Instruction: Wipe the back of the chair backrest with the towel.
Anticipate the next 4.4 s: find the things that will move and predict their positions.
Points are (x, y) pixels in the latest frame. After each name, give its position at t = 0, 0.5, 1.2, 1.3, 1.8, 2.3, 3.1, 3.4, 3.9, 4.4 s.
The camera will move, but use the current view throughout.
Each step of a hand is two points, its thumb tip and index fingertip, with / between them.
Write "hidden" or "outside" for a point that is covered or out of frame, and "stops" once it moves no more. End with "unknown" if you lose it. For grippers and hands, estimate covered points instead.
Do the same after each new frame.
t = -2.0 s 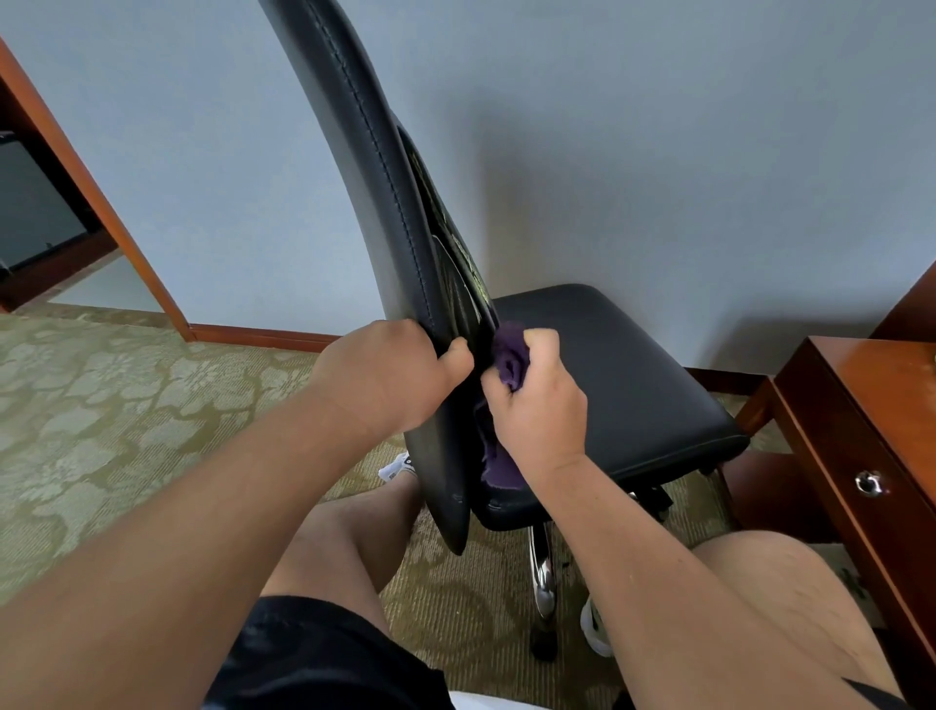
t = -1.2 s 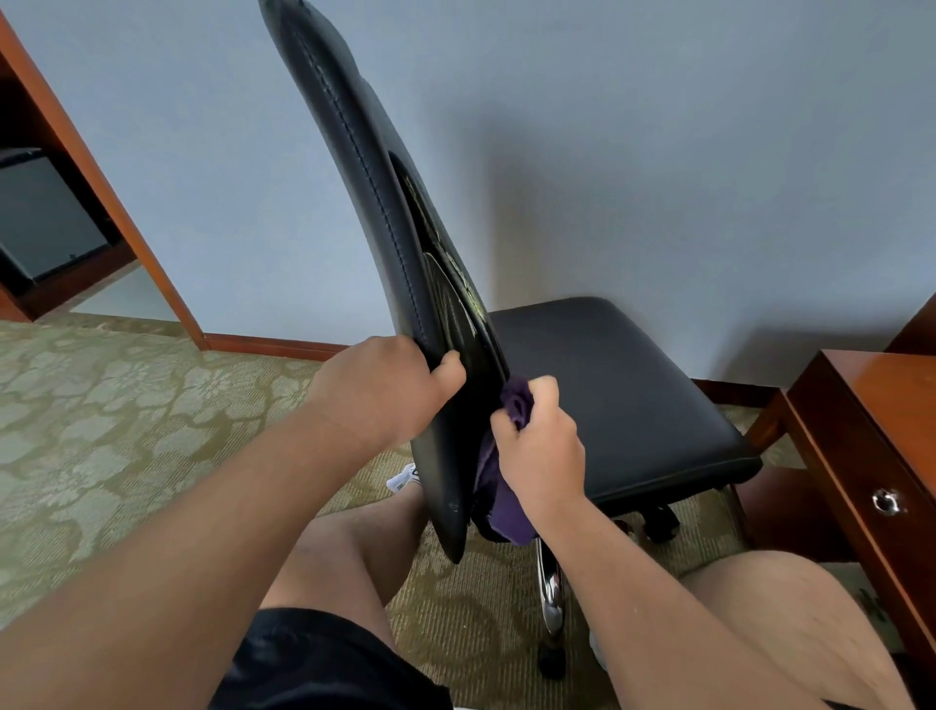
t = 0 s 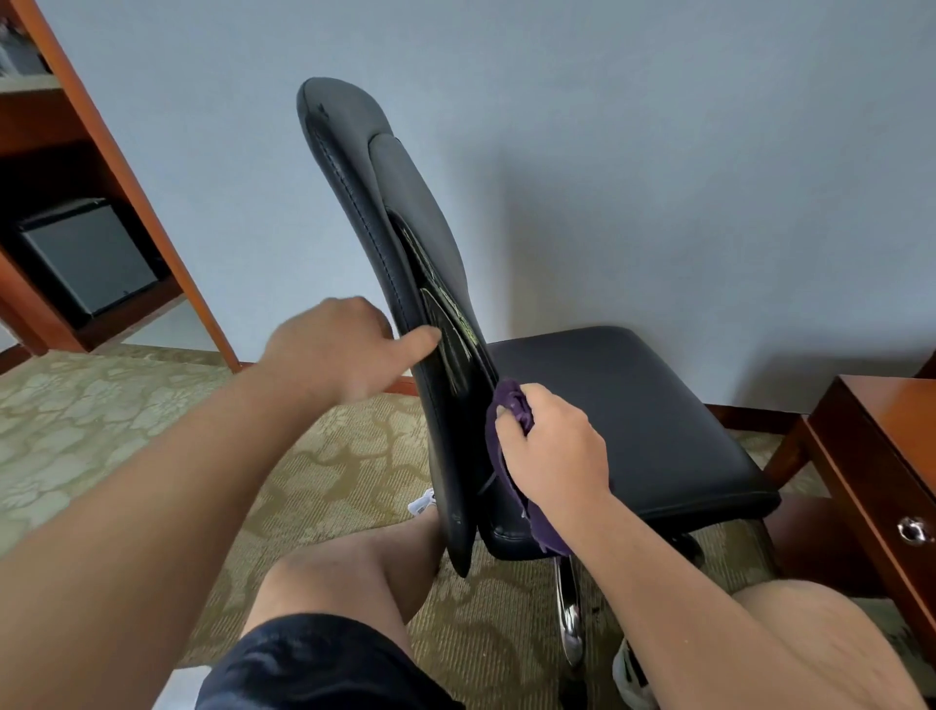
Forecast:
purple towel: (505, 461) (461, 479) (469, 478) (465, 464) (467, 482) (445, 410) (468, 422) (500, 465) (458, 378) (483, 430)
black leather swivel chair: (538, 381) (526, 374) (519, 371) (518, 365) (516, 366) (519, 370) (522, 372) (521, 363) (521, 370) (521, 371)
left hand: (440, 325)/(368, 374) (424, 294)/(392, 350) (405, 310)/(411, 315) (413, 309)/(426, 340) (398, 310)/(413, 284) (416, 313)/(426, 322) (398, 303)/(418, 268) (400, 311)/(413, 308) (409, 316)/(408, 287) (379, 320)/(419, 287)
right hand: (505, 408)/(515, 418) (463, 395)/(475, 417) (462, 396)/(472, 425) (457, 382)/(465, 409) (463, 402)/(478, 433) (448, 319)/(476, 361) (469, 331)/(493, 371) (495, 382)/(516, 415) (460, 320)/(469, 314) (482, 361)/(488, 366)

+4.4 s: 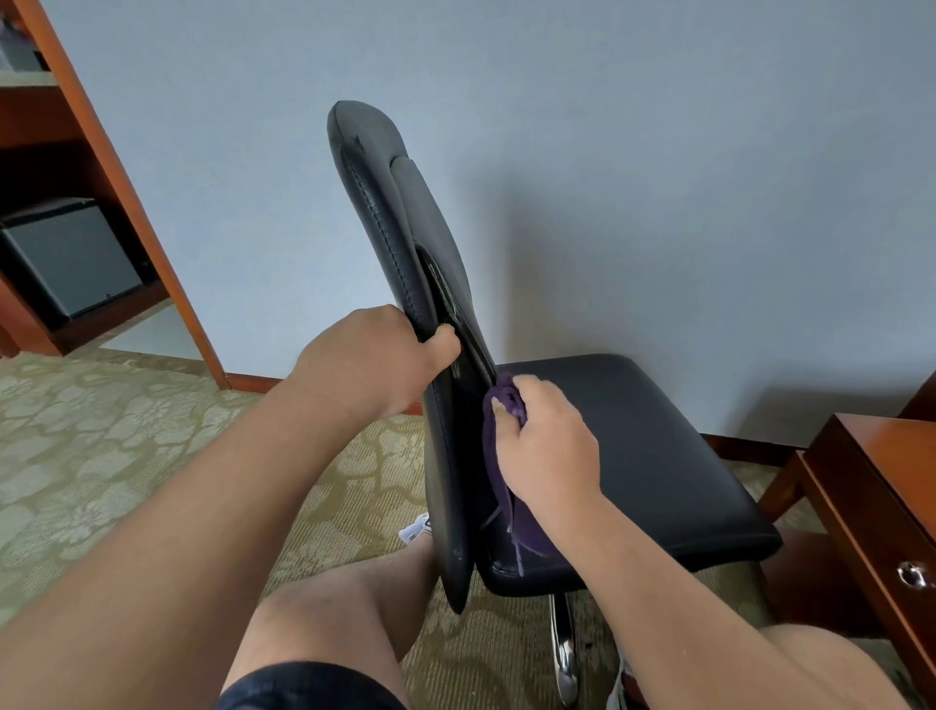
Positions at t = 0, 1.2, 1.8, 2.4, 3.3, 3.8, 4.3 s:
purple towel: (500, 468) (481, 441) (501, 541) (478, 450) (436, 419) (447, 457) (431, 428)
black leather swivel chair: (538, 407) (548, 412) (550, 409) (555, 407) (539, 392) stops
left hand: (399, 352)/(442, 319) (405, 359)/(443, 315) (394, 355)/(439, 314) (437, 304)/(371, 364) (384, 215)/(367, 275) (377, 217)/(389, 268) (389, 212)/(360, 265)
right hand: (501, 396)/(506, 401) (480, 368)/(494, 367) (508, 436)/(517, 446) (482, 379)/(492, 388) (428, 318)/(418, 302) (447, 407)/(437, 384) (442, 362)/(436, 335)

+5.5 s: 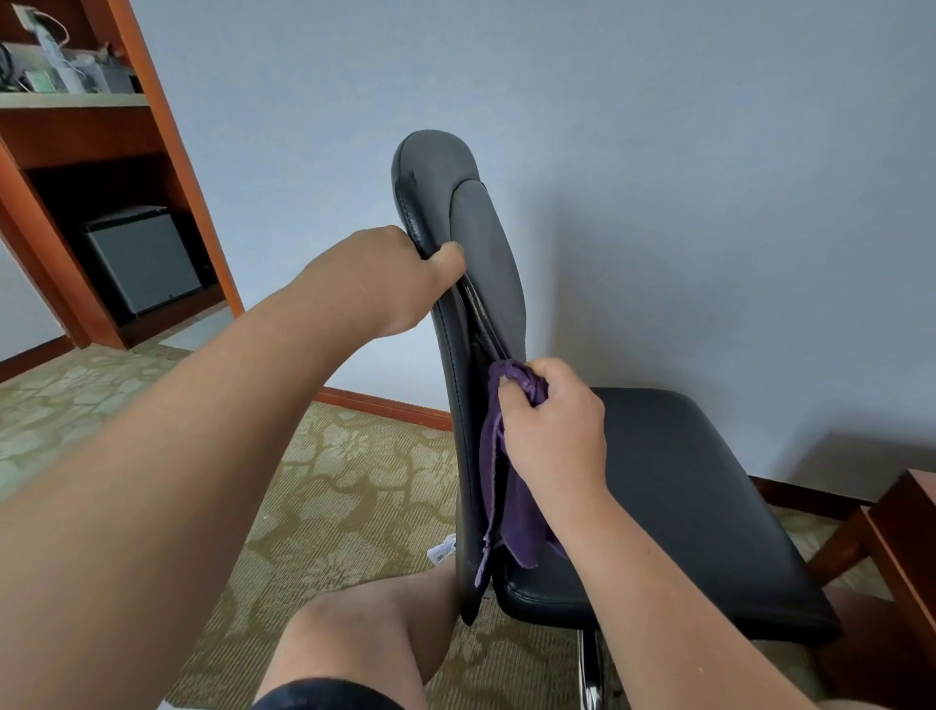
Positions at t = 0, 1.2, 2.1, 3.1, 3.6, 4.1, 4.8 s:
purple towel: (506, 471) (500, 451) (489, 413) (497, 427) (507, 413) (491, 381) (490, 406)
left hand: (453, 247)/(416, 295) (419, 283)/(444, 255) (424, 285)/(453, 238) (433, 267)/(440, 257) (423, 276)/(447, 236) (417, 271)/(442, 219) (429, 270)/(450, 212)
right hand: (512, 377)/(516, 385) (497, 349)/(473, 316) (487, 318)/(468, 280) (491, 335)/(500, 333) (481, 311)/(485, 314) (475, 256)/(469, 248) (486, 312)/(489, 292)

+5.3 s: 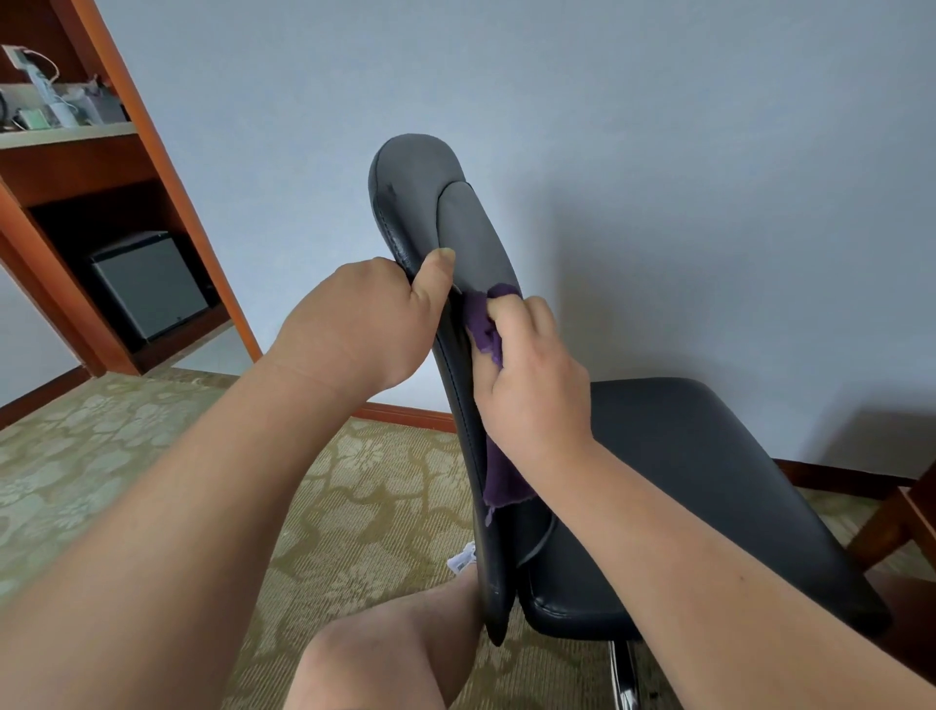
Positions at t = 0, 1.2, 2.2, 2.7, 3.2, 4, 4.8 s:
purple towel: (490, 425) (533, 467) (486, 455) (524, 475) (567, 510) (538, 481) (563, 536)
black leather swivel chair: (597, 427) (608, 446) (590, 438) (603, 445) (610, 461) (609, 457) (605, 467)
left hand: (414, 273)/(399, 245) (436, 282)/(448, 240) (409, 271)/(421, 225) (445, 277)/(432, 289) (446, 285)/(454, 252) (442, 278)/(454, 231) (505, 360)/(439, 409)
right hand: (484, 338)/(488, 323) (523, 385)/(510, 353) (471, 376)/(460, 342) (517, 400)/(484, 360) (568, 404)/(553, 365) (539, 396)/(538, 387) (560, 452)/(564, 450)

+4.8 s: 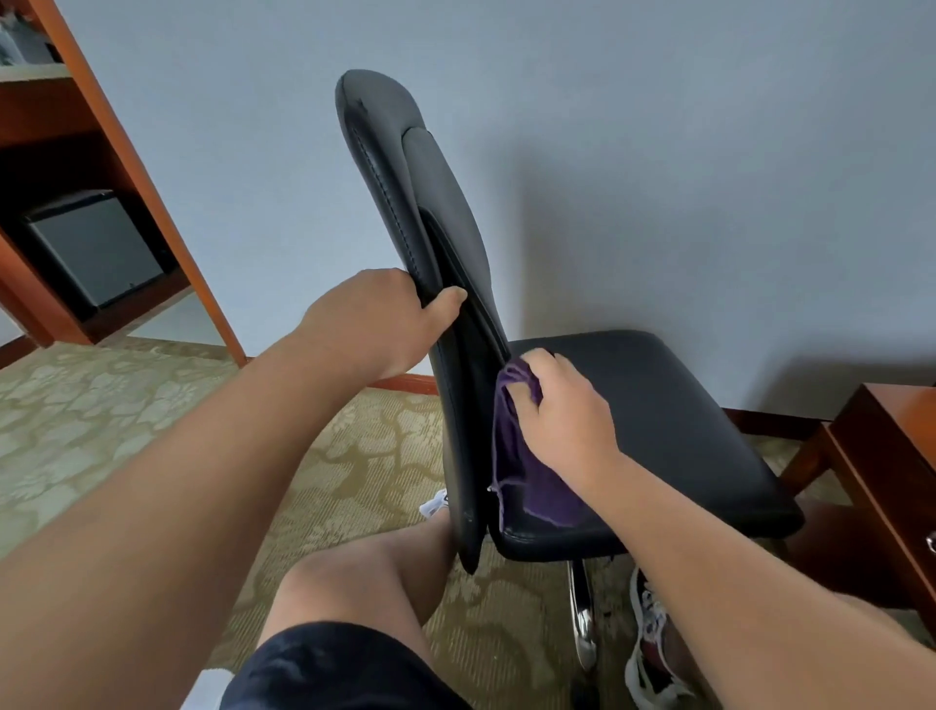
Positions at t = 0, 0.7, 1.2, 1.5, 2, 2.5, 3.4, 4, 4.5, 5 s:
purple towel: (519, 454) (517, 491) (518, 359) (512, 557) (533, 337) (541, 524) (509, 596) (502, 546) (498, 490) (490, 539)
black leather swivel chair: (553, 381) (558, 380) (564, 379) (561, 382) (558, 382) (557, 392) (552, 388) (557, 395) (555, 391) (546, 403)
left hand: (462, 284)/(401, 333) (485, 295)/(420, 341) (499, 303)/(433, 341) (495, 299)/(427, 347) (502, 298)/(443, 339) (491, 298)/(448, 343) (499, 297)/(444, 346) (501, 293)/(461, 337) (487, 296)/(475, 299) (488, 296)/(431, 347)
right hand: (517, 379)/(521, 378) (535, 465)/(541, 460) (510, 350)/(517, 340) (515, 479)/(524, 478) (522, 326)/(527, 320) (553, 434)/(549, 434) (538, 494)/(524, 504) (514, 541)/(522, 522) (493, 470)/(514, 464) (487, 526)/(507, 517)

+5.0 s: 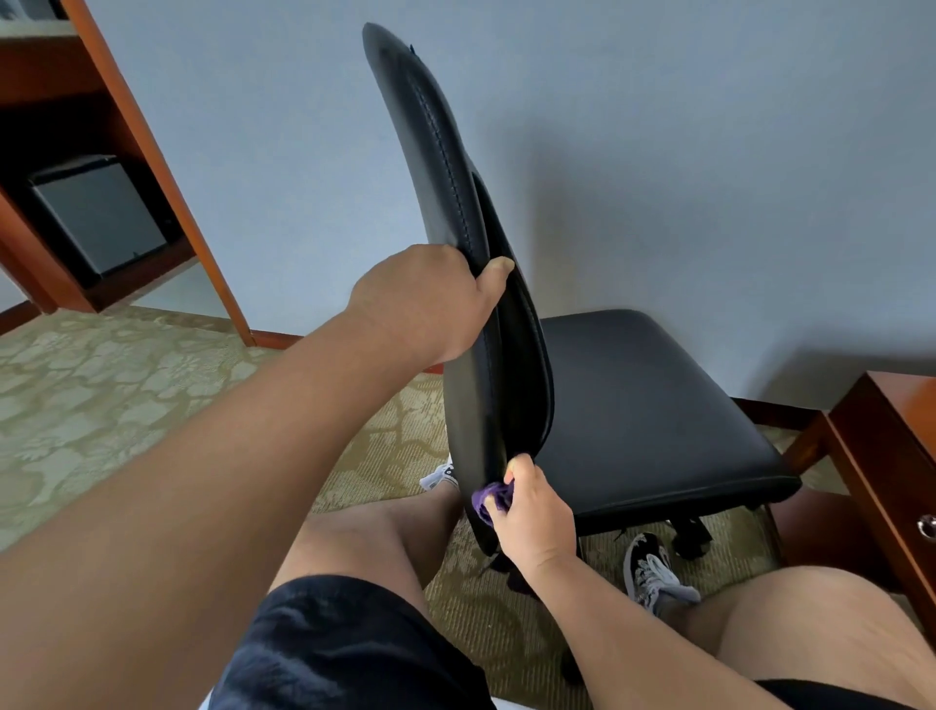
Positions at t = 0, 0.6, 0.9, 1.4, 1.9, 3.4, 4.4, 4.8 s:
purple towel: (493, 504) (502, 391) (512, 392) (504, 306) (494, 233) (483, 199) (471, 242) (469, 244)
black leather swivel chair: (559, 363) (569, 348) (576, 349) (555, 329) (536, 311) (482, 278) (499, 300) (504, 305)
left hand: (506, 255)/(447, 305) (505, 246)/(431, 307) (435, 106)/(374, 208) outside/(375, 89) (396, 50)/(373, 111) (354, 86)/(356, 107) (348, 71)/(344, 102) (343, 73)/(340, 101)
right hand: (491, 491)/(511, 483) (478, 372)/(495, 358) (493, 326)/(514, 281) (477, 199)/(461, 164) (465, 153)/(431, 111) (443, 108)/(422, 94) (411, 160)/(406, 164) (411, 135)/(399, 144)

